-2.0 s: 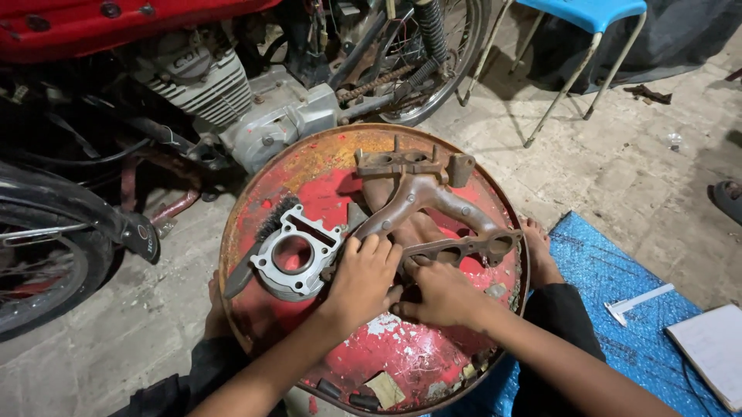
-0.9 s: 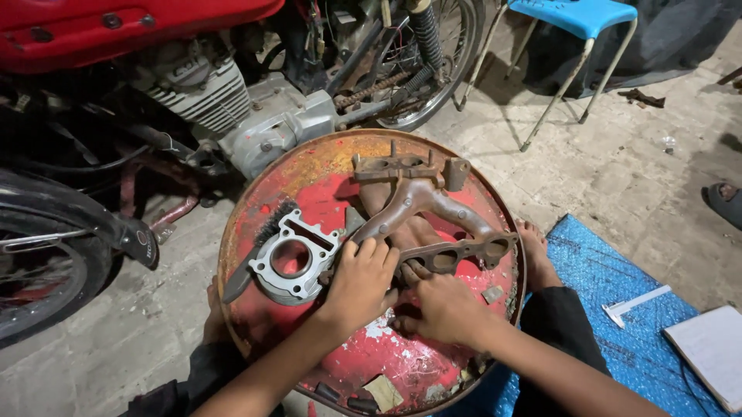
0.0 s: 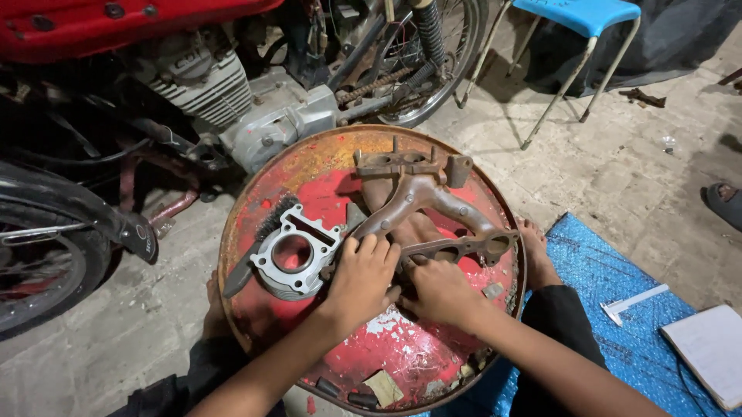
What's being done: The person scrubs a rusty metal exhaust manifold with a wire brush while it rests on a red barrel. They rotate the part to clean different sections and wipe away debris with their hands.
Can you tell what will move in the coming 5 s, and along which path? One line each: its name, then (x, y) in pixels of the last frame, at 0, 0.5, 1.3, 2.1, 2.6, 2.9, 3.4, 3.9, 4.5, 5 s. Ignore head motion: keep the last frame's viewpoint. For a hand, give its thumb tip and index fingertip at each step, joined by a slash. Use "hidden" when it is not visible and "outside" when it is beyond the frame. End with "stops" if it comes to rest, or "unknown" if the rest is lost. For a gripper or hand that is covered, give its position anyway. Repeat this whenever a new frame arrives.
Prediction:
right hand: (406, 304)/(414, 274) (406, 302)/(413, 272) (410, 306)/(423, 295) (396, 316)/(411, 289) (402, 322)/(415, 288) (402, 325)/(416, 291) (395, 318)/(410, 292) (399, 320)/(410, 292) (400, 326)/(412, 291) (397, 319)/(413, 291)

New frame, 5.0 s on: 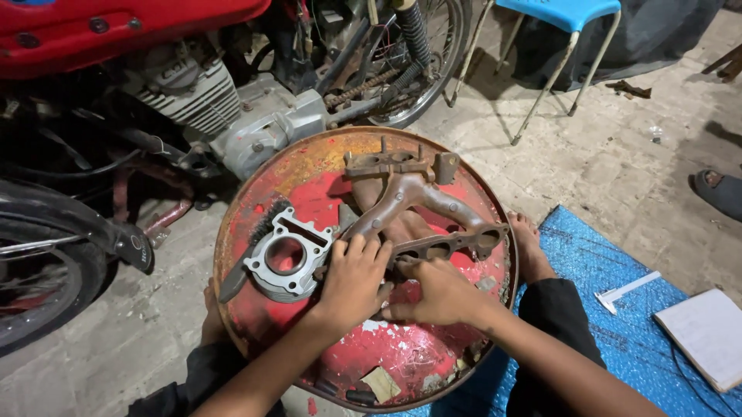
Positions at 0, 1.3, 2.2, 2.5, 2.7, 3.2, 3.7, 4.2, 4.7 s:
right hand: (388, 316)/(403, 288) (388, 311)/(401, 271) (379, 309)/(397, 278) (387, 306)/(403, 272) (389, 303)/(404, 271) (390, 308)/(405, 273) (395, 307)/(404, 267) (406, 323)/(401, 267) (397, 321)/(397, 266)

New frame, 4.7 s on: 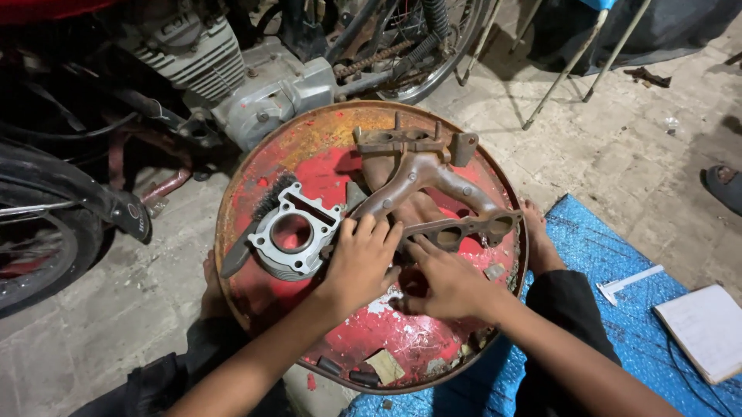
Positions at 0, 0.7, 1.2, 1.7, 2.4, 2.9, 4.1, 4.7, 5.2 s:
rusty exhaust manifold: (416, 189) (414, 189) (418, 190) (432, 200) (483, 215) (470, 206) (405, 195) (414, 188) (426, 178)
left hand: (398, 267)/(400, 222) (401, 263)/(400, 221) (413, 140)/(367, 133) (425, 144)/(392, 137) (495, 202)/(485, 171) (465, 182)/(458, 162) (373, 136)/(358, 141) (394, 142)/(364, 128) (419, 250)/(413, 222)
right hand: (408, 306)/(409, 250) (466, 213)/(465, 195) (453, 172)/(461, 167) (454, 212)/(471, 193) (502, 201)/(539, 191) (477, 199)/(494, 184) (430, 187)/(442, 165) (433, 186)/(449, 157) (467, 249)/(483, 249)

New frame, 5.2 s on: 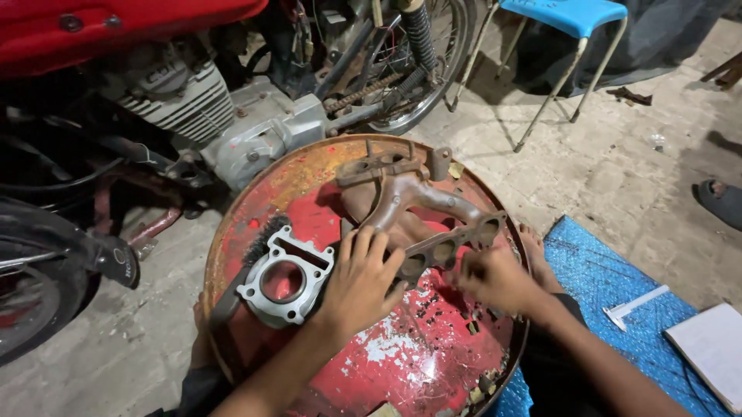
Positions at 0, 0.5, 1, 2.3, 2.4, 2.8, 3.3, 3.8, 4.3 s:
left hand: (403, 283)/(395, 255) (391, 289)/(390, 251) (389, 299)/(388, 254) (389, 302)/(389, 255) (388, 303)/(389, 255) (388, 303)/(389, 256) (390, 306)/(390, 257) (390, 296)/(389, 264) (387, 289)/(390, 271)
right hand: (452, 280)/(468, 279) (419, 304)/(434, 289) (435, 277)/(443, 295) (455, 263)/(446, 257) (452, 270)/(446, 264) (458, 279)/(458, 275) (439, 295)/(441, 274) (434, 290)/(437, 280) (440, 258)/(440, 243)

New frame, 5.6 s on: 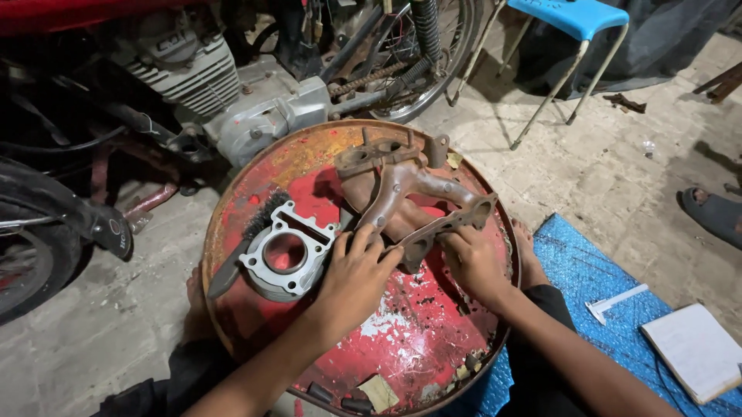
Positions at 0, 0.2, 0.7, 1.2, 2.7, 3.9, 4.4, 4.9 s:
left hand: (381, 275)/(397, 249) (382, 274)/(397, 248) (389, 278)/(398, 247) (391, 285)/(398, 246) (391, 293)/(399, 248) (383, 292)/(396, 245) (385, 294)/(397, 246) (389, 296)/(398, 246)
right hand: (447, 242)/(441, 243) (445, 245)/(439, 245) (421, 267)/(417, 272) (420, 271)/(414, 271) (413, 300)/(411, 270) (403, 301)/(403, 251) (402, 291)/(406, 255) (401, 297)/(410, 264)

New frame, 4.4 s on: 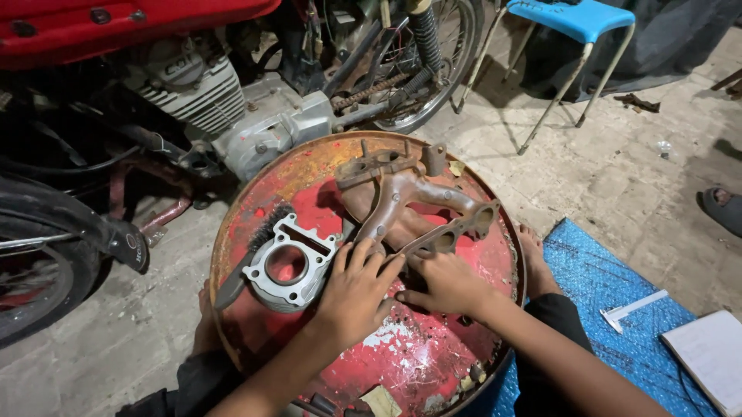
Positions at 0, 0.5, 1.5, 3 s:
right hand: (406, 297)/(409, 261) (405, 303)/(414, 270) (416, 304)/(417, 276) (423, 302)/(413, 277)

